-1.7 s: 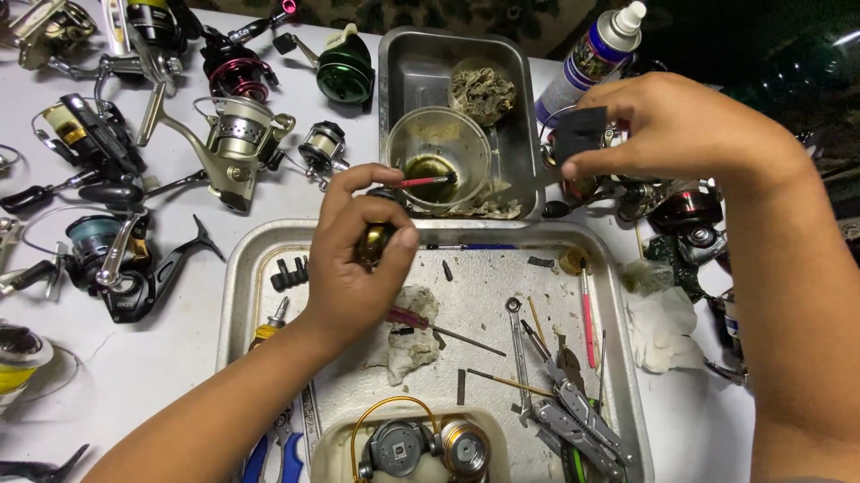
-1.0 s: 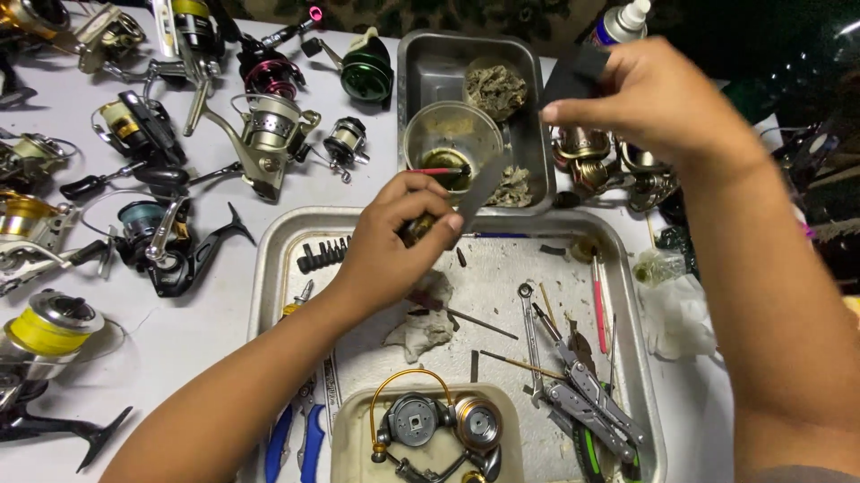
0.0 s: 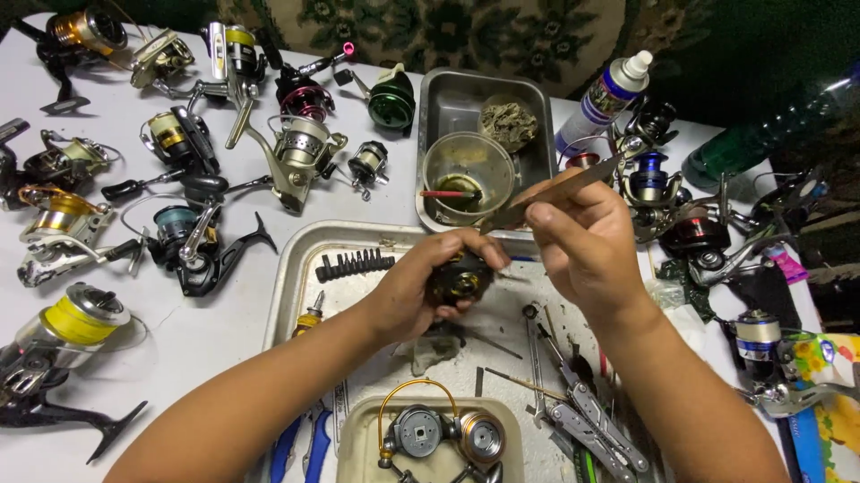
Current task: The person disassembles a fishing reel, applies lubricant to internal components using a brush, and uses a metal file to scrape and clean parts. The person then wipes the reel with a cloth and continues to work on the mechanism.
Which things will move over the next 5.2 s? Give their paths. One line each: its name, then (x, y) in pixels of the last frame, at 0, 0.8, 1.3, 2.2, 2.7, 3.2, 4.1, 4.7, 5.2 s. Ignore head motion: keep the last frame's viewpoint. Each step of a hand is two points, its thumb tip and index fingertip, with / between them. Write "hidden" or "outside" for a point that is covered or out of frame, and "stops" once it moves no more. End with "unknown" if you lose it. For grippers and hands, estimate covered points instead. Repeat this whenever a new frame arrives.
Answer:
black and gold reel body: (461, 279) (445, 262) (477, 261) (472, 271) (472, 273) stops
long flat metal blade: (554, 192) (563, 251) (571, 267) (560, 283) (556, 286) (548, 290) (550, 294) (545, 294) (554, 298)
left hand: (458, 237)/(495, 260) (491, 257)/(489, 255) (496, 280)/(509, 222) (496, 287)/(507, 244) (493, 286)/(499, 248) (491, 285)/(491, 252) (491, 286)/(497, 254) stops
right hand: (532, 210)/(532, 205) (509, 253)/(512, 262) (518, 265)/(526, 265) (502, 278)/(515, 272) (498, 278)/(510, 277) (484, 275)/(500, 278) (485, 278)/(503, 283) (487, 276)/(499, 280) (490, 282)/(506, 284)

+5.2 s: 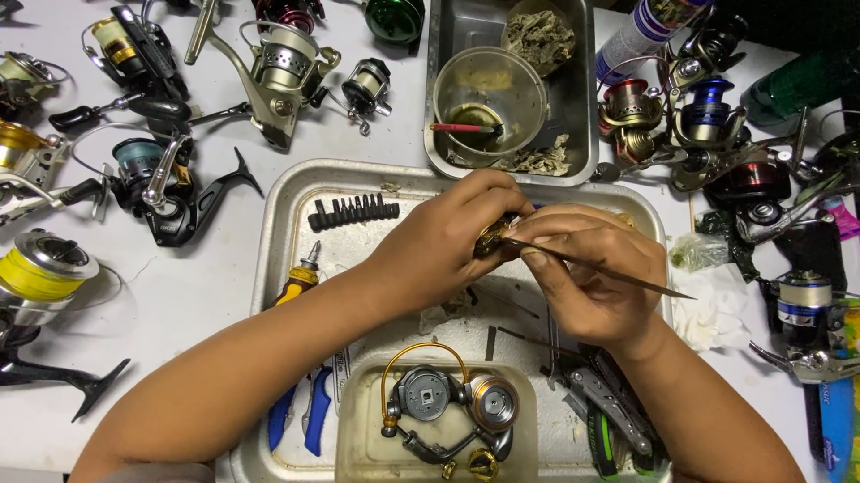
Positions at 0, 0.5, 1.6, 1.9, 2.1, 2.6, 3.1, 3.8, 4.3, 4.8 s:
long flat metal blade: (598, 268) (593, 272) (587, 249) (600, 260) (596, 263) (580, 266) (600, 268) (593, 277) (596, 264) (585, 260)
right hand: (516, 245)/(537, 249) (511, 247)/(530, 251) (525, 233)/(533, 235) (527, 241)/(541, 243) (519, 242)/(536, 242) (509, 242)/(523, 245) (523, 248)/(539, 249) (513, 252)/(532, 256) (516, 245)/(531, 247) (506, 237)/(518, 239)

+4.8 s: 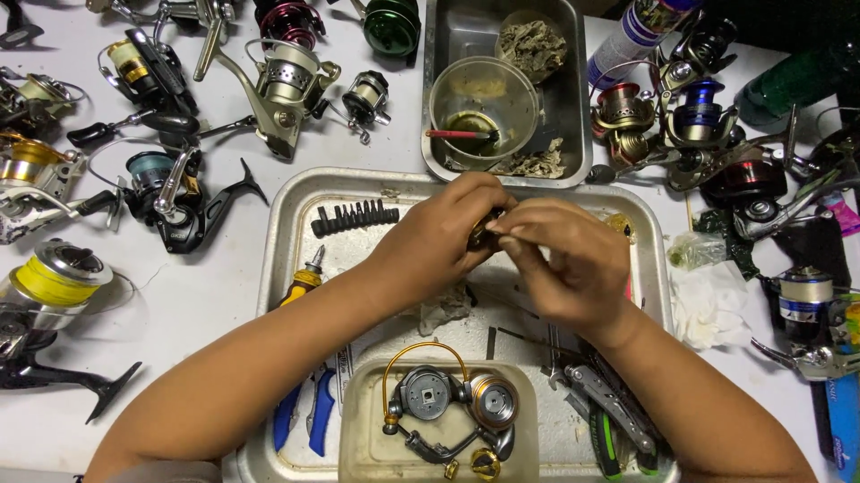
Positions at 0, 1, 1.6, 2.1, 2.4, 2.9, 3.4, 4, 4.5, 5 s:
black and gold reel body: (484, 231) (482, 230) (478, 233) (483, 230) (483, 229) (484, 226) (491, 208) stops
long flat metal blade: (575, 255) (572, 247) (573, 237) (585, 238) (582, 240) (570, 242) (613, 238) (603, 239) (602, 238) (593, 245)
left hand: (503, 239)/(510, 203) (501, 240)/(511, 205) (505, 235)/(511, 210) (509, 241)/(513, 207) (508, 236)/(513, 201) (494, 239)/(503, 195) (522, 238)/(527, 159) (517, 236)/(518, 185) stops
right hand: (499, 236)/(510, 237) (499, 231)/(512, 232) (507, 225)/(520, 227) (520, 226)/(529, 231) (514, 228)/(528, 233) (504, 224)/(522, 235) (548, 227)/(562, 227) (537, 227)/(553, 223) (535, 223)/(553, 224) (532, 222)/(548, 219)

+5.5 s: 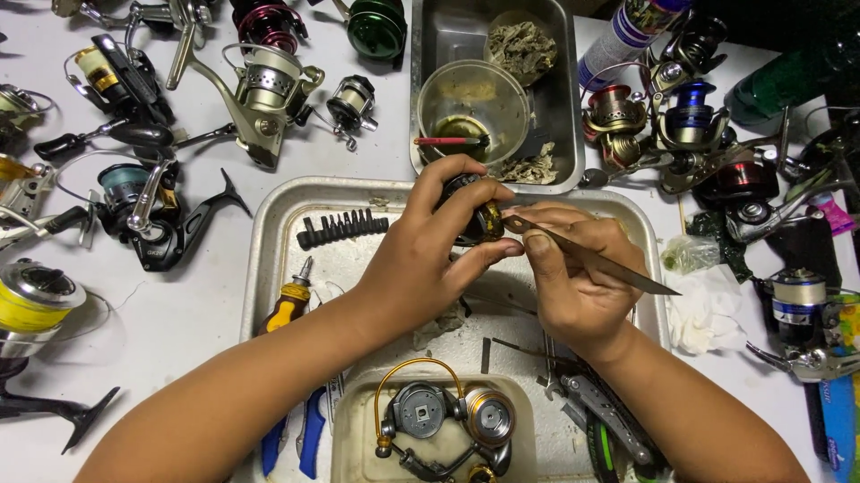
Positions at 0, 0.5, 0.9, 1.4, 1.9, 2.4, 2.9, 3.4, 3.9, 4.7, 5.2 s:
black and gold reel body: (477, 212) (476, 212) (475, 210) (476, 212) (471, 213) (470, 208) (471, 207) (467, 213) (478, 228) (475, 234) (474, 234)
long flat metal blade: (591, 258) (592, 257) (588, 244) (594, 246) (583, 253) (586, 246) (584, 244) (575, 250) (599, 252) (586, 264) (587, 262)
left hand: (513, 248)/(507, 194) (509, 248)/(504, 194) (506, 243)/(500, 195) (507, 246)/(504, 199) (507, 245)/(503, 197) (505, 242)/(503, 194) (502, 242)/(504, 197) (502, 245)/(505, 194) (508, 261)/(530, 192) (501, 251)/(525, 202) (498, 249)/(519, 205)
right hand: (534, 239)/(558, 236) (531, 234)/(542, 231) (526, 229)/(526, 218) (532, 233)/(537, 228) (525, 232)/(537, 231) (530, 230)/(544, 238) (526, 232)/(534, 230) (523, 231)/(530, 230) (537, 238)/(551, 232) (517, 253)/(525, 245) (513, 249)/(517, 240)

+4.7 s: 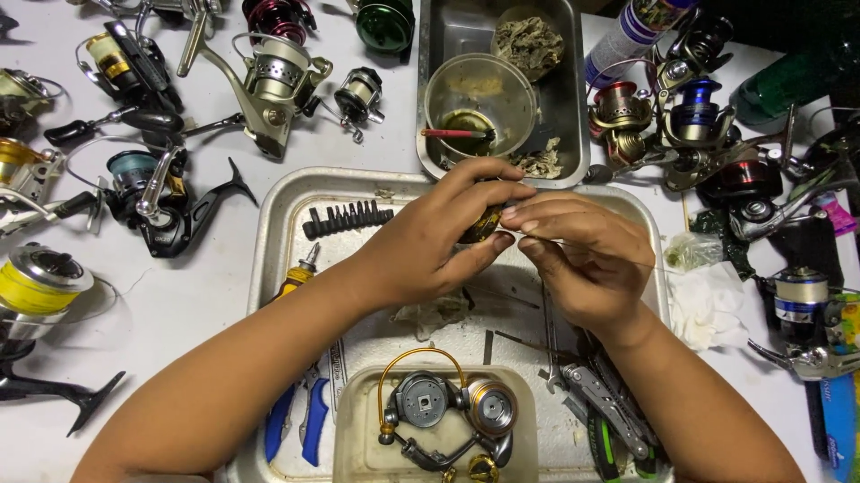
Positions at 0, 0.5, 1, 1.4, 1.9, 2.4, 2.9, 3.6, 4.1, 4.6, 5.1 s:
long flat metal blade: (591, 252) (592, 251) (586, 252) (585, 258) (581, 237) (584, 249) (578, 260) (587, 247) (584, 259) (583, 241) (577, 258)
right hand: (523, 241)/(531, 233) (519, 237)/(522, 229) (514, 239)/(518, 234) (513, 241)/(519, 238) (519, 227)/(511, 225) (516, 233)/(513, 227) (505, 237)/(512, 230) (518, 235)/(512, 230) (510, 241)/(515, 232) (518, 231)/(508, 227) (509, 238)/(506, 233)

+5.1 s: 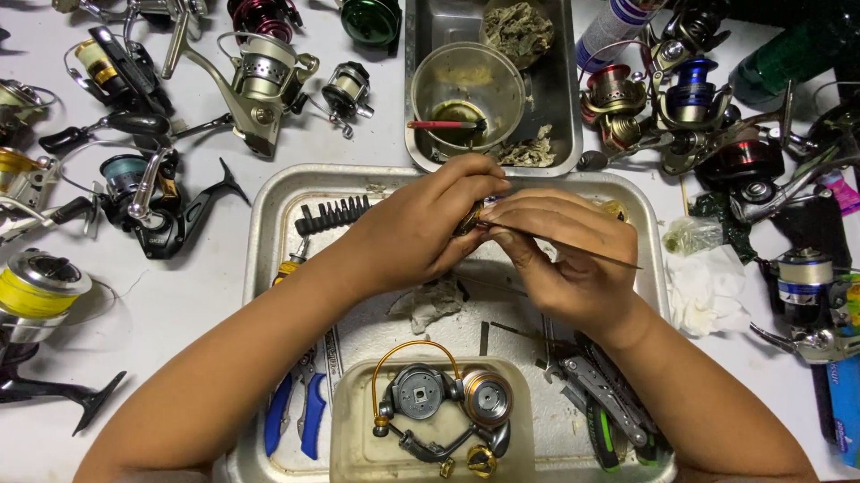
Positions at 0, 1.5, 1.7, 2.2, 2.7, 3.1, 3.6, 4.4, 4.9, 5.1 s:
black and gold reel body: (472, 217) (467, 217) (467, 218) (467, 218) (467, 217) (468, 217) (468, 200) (382, 133) (371, 122) (379, 124)
long flat metal blade: (563, 246) (566, 234) (561, 238) (567, 234) (566, 228) (565, 239) (573, 187) (503, 275) stops
small red-handled brush: (445, 125) (445, 125) (445, 125) (445, 125) (445, 125) (445, 125) (445, 125) (445, 125) (438, 132) (490, 106)
left hand: (489, 235)/(505, 183) (489, 232)/(505, 193) (488, 235)/(503, 194) (489, 232)/(508, 194) (490, 231)/(506, 192) (488, 232)/(507, 191) (490, 215)/(506, 179) (365, 150)/(404, 82) (361, 142)/(396, 81) (364, 142)/(401, 80)
right hand: (494, 228)/(491, 222) (499, 221)/(493, 219) (493, 224)/(491, 221) (504, 224)/(496, 223) (506, 221)/(497, 212) (499, 223)/(494, 220) (528, 195)/(519, 195) (519, 252)/(535, 259) (433, 143)/(435, 125) (490, 74)/(481, 71)

